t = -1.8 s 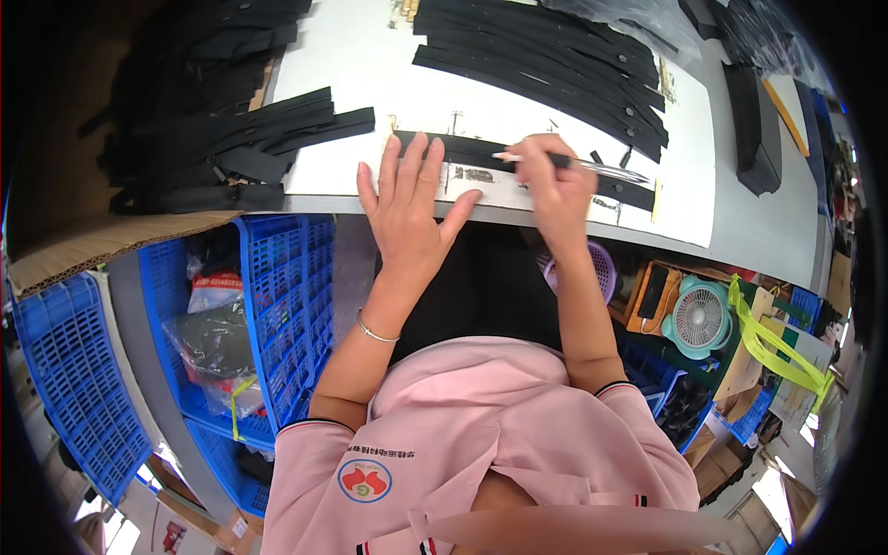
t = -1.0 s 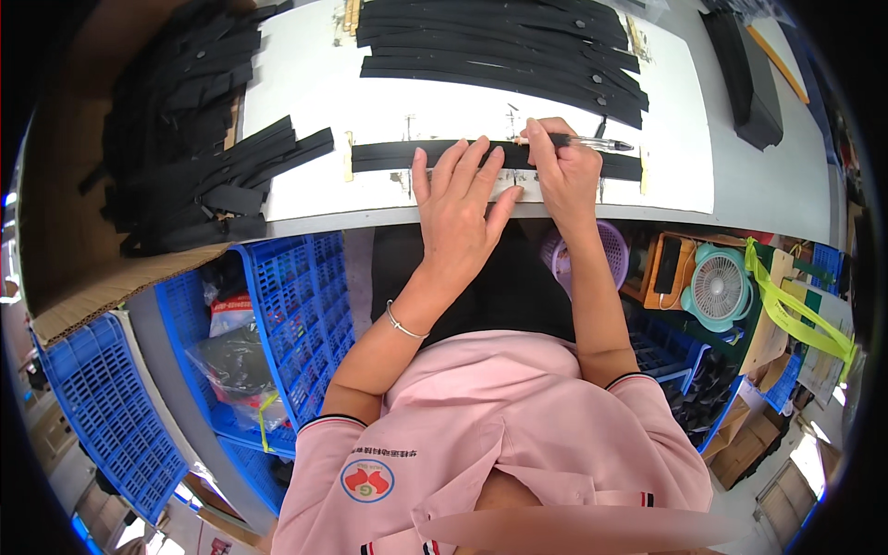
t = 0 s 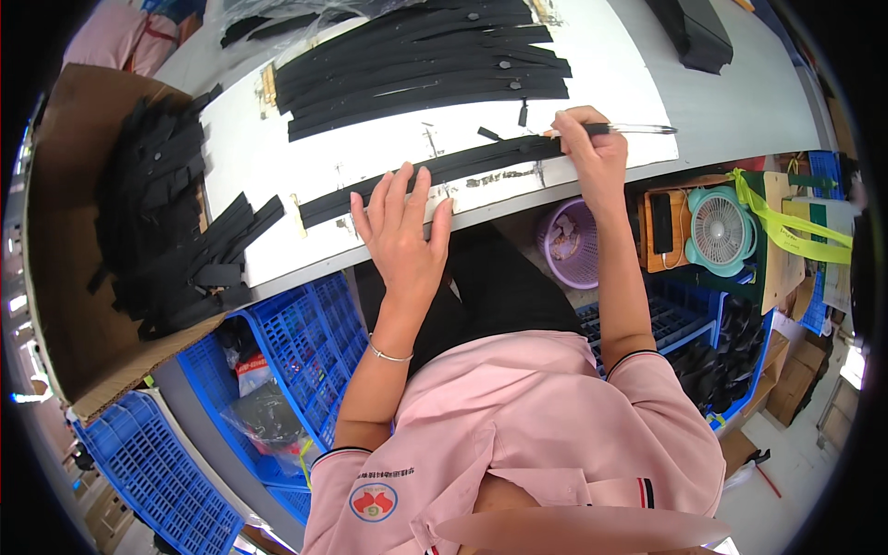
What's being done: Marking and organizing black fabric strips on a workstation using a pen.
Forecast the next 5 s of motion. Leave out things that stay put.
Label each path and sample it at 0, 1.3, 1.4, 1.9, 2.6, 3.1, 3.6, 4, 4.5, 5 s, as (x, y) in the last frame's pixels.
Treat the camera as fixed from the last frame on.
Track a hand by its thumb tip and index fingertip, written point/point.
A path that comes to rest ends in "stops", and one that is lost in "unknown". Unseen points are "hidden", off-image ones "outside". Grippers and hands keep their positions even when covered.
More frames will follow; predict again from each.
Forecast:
pen with black grip: (608, 129) (571, 143) (573, 140) (566, 139) (550, 110) (553, 116) (582, 155) (519, 224) (594, 202) (597, 196)
black zipper strip: (444, 168) (428, 174) (428, 170) (436, 143) (406, 67) stops
black zipper strip: hidden hidden hidden hidden hidden (226, 206) (356, 176) (363, 172) (434, 166) (424, 169)
left hand: (446, 206)/(426, 176) (518, 158)/(513, 146) (521, 156)/(516, 142) (445, 141)/(426, 93) (279, 160)/(252, 132) (241, 188)/(231, 180) (471, 165)/(476, 140) (478, 174)/(465, 134) (430, 214)/(396, 177) (385, 230)/(344, 198)
right hand: (556, 119)/(553, 127) (537, 142)/(538, 147) (537, 143)/(538, 144) (547, 116)/(553, 117) (538, 101)/(544, 107) (542, 102)/(542, 105) (559, 112)/(561, 107) (500, 181)/(501, 165) (583, 156)/(580, 140) (570, 148)/(562, 130)

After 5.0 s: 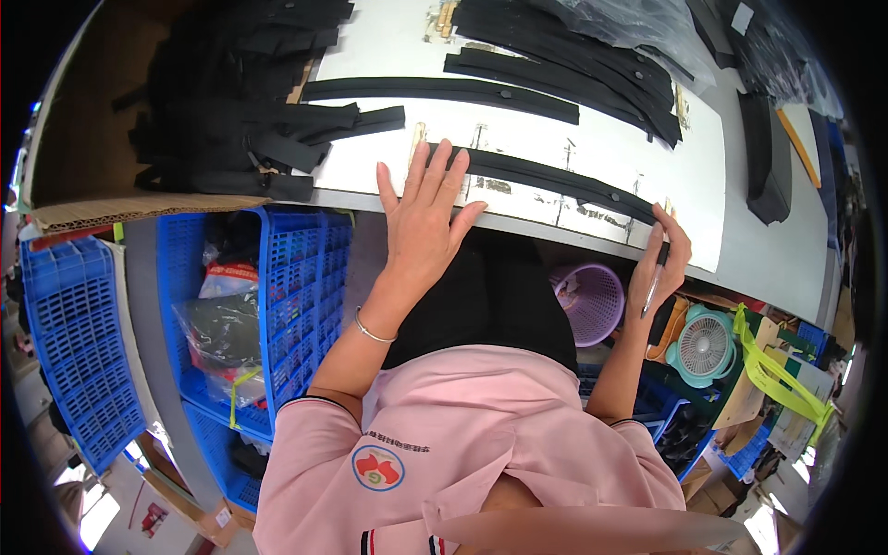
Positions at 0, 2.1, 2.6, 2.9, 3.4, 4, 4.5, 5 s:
pen with black grip: (656, 271) (623, 184) (617, 183) (619, 185) (616, 185) (691, 218) (672, 213) (673, 218)
left hand: (480, 206)/(462, 156) (478, 204)/(461, 156) (543, 206)/(547, 171) (553, 189)/(554, 180) (550, 189)/(551, 182) (546, 188)/(548, 183) (616, 206)/(619, 197) (614, 209)/(617, 201)
right hand: (655, 224)/(657, 209) (586, 164)/(580, 171) (578, 166)/(574, 172) (577, 166)/(574, 172) (571, 175)/(569, 184) (658, 192)/(643, 197) (646, 190)/(635, 195) (644, 199)/(634, 206)

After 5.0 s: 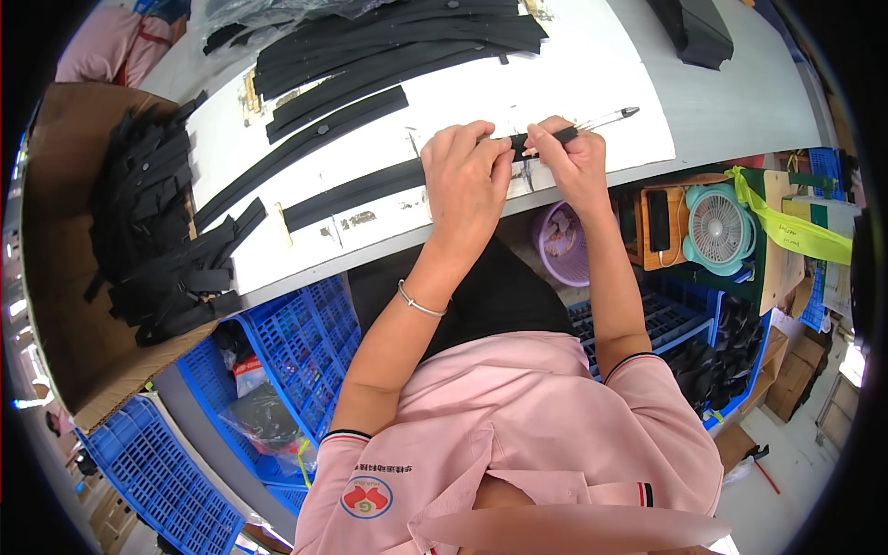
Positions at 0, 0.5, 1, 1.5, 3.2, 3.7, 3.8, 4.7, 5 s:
pen with black grip: (580, 128) (590, 128) (532, 153) (552, 202) (384, 162) (381, 170) (382, 175) (487, 135) (483, 139)
black zipper strip: (427, 169) (429, 168) (391, 142) (399, 92) stops
black zipper strip: (296, 148) (296, 148) (294, 156) (379, 180) (406, 183) (406, 181) (404, 181) (405, 182) (417, 178)
left hand: (507, 157)/(504, 148) (458, 150)/(450, 132) (337, 136)/(331, 125) (459, 179)/(443, 141) (380, 234)/(330, 202) (379, 235)/(329, 203) (378, 234)/(329, 203) (425, 226)/(375, 180) (444, 227)/(415, 185)
right hand: (532, 128)/(530, 140) (540, 126)/(535, 139) (488, 133)/(506, 115) (519, 161)/(523, 140) (345, 182)/(349, 181) (345, 196)/(354, 200) (343, 199)/(352, 201) (438, 139)/(443, 145) (437, 144)/(441, 151)

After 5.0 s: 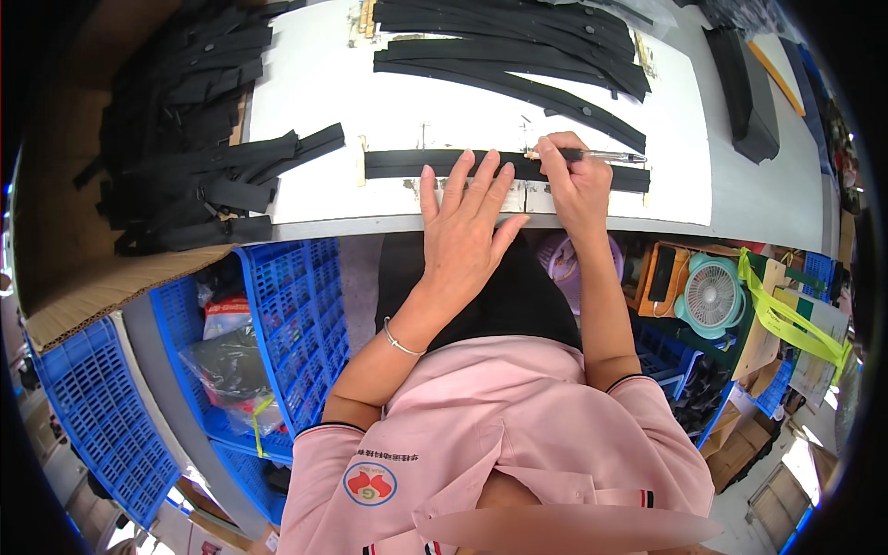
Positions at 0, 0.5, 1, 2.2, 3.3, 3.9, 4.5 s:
pen with black grip: (583, 154) (573, 148) (624, 193) (654, 189) (641, 175) (661, 193) (630, 189)
black zipper strip: (511, 165) (504, 158) (499, 164) (523, 162) (505, 162) (512, 97) (516, 95)
left hand: (518, 219)/(509, 170) (506, 210)/(500, 164) (525, 211)/(512, 165) (587, 182)/(589, 173) (585, 184)/(589, 172) (569, 139)/(568, 100) (293, 143)/(287, 136)
right hand: (542, 142)/(539, 150) (531, 149)/(530, 156) (611, 169)/(607, 145) (627, 167)/(623, 164) (608, 170)/(604, 176) (643, 160)/(638, 142) (620, 150)/(615, 134)

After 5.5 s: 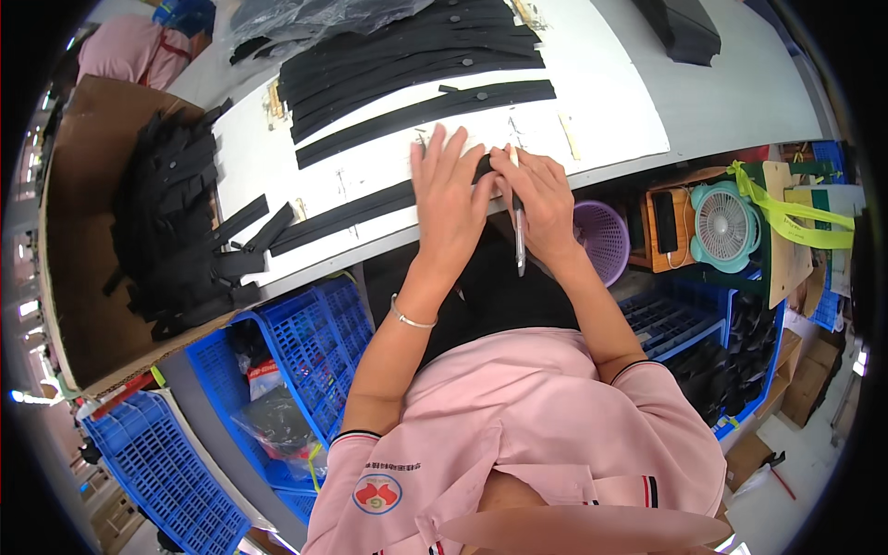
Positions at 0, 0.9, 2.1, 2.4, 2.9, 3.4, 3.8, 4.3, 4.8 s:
pen with black grip: (518, 211) (579, 188) (406, 172) (405, 176) (500, 140) (496, 143) (497, 146) (506, 149) (583, 119)
black zipper strip: (375, 205) (426, 176) (423, 180) (423, 180) (425, 179) (419, 181) (431, 177) (433, 178) (441, 174)
left hand: (491, 176)/(483, 150) (389, 229)/(352, 201) (397, 230)/(346, 201) (396, 230)/(348, 200) (391, 230)/(345, 202) (439, 223)/(393, 178) (452, 216)/(429, 182) (447, 216)/(429, 181) (468, 200)/(452, 170)
right hand: (500, 181)/(496, 157) (554, 160)/(555, 131) (369, 193)/(373, 196) (368, 197)/(373, 202) (455, 143)/(452, 151) (451, 148)/(457, 159) (455, 155)/(460, 171) (460, 164)/(460, 181) (541, 118)/(532, 133)

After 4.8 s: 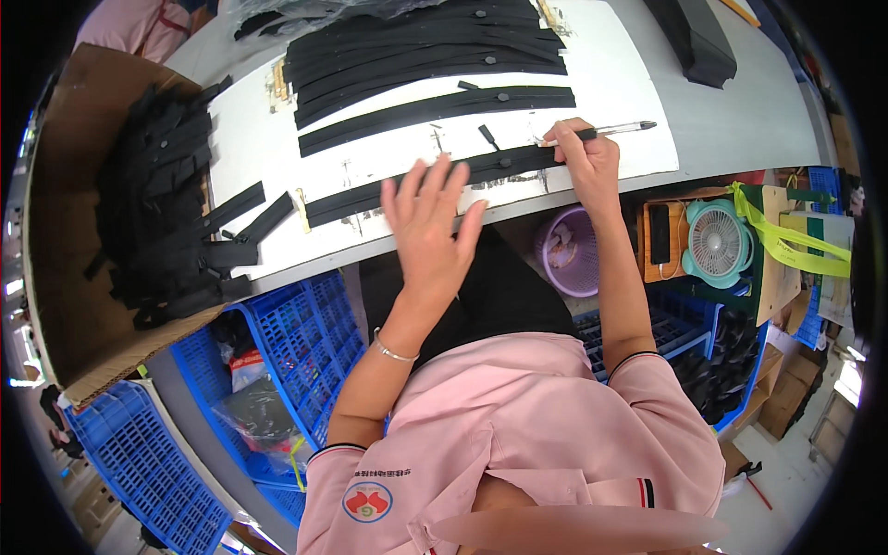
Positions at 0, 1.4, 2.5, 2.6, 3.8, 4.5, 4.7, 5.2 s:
pen with black grip: (599, 132) (609, 135) (542, 217) (532, 218) (537, 164) (414, 163) (407, 165) (465, 150)
black zipper strip: (451, 175) (427, 107) (431, 117) stops
black zipper strip: (244, 240) (244, 240) (345, 208) (345, 209) (400, 192) (398, 193) (397, 193) (410, 185)
left hand: (476, 204)/(463, 171) (489, 113)/(478, 78) (503, 143)/(501, 124) (509, 144)/(506, 122) (390, 233)/(355, 201) unknown
right hand: (557, 126)/(546, 140) (574, 119)/(559, 121) (529, 169)/(528, 141) (522, 178)/(520, 149) (465, 153)/(453, 143) (365, 177)/(371, 176) (366, 190)/(378, 198) (416, 164)/(414, 176)

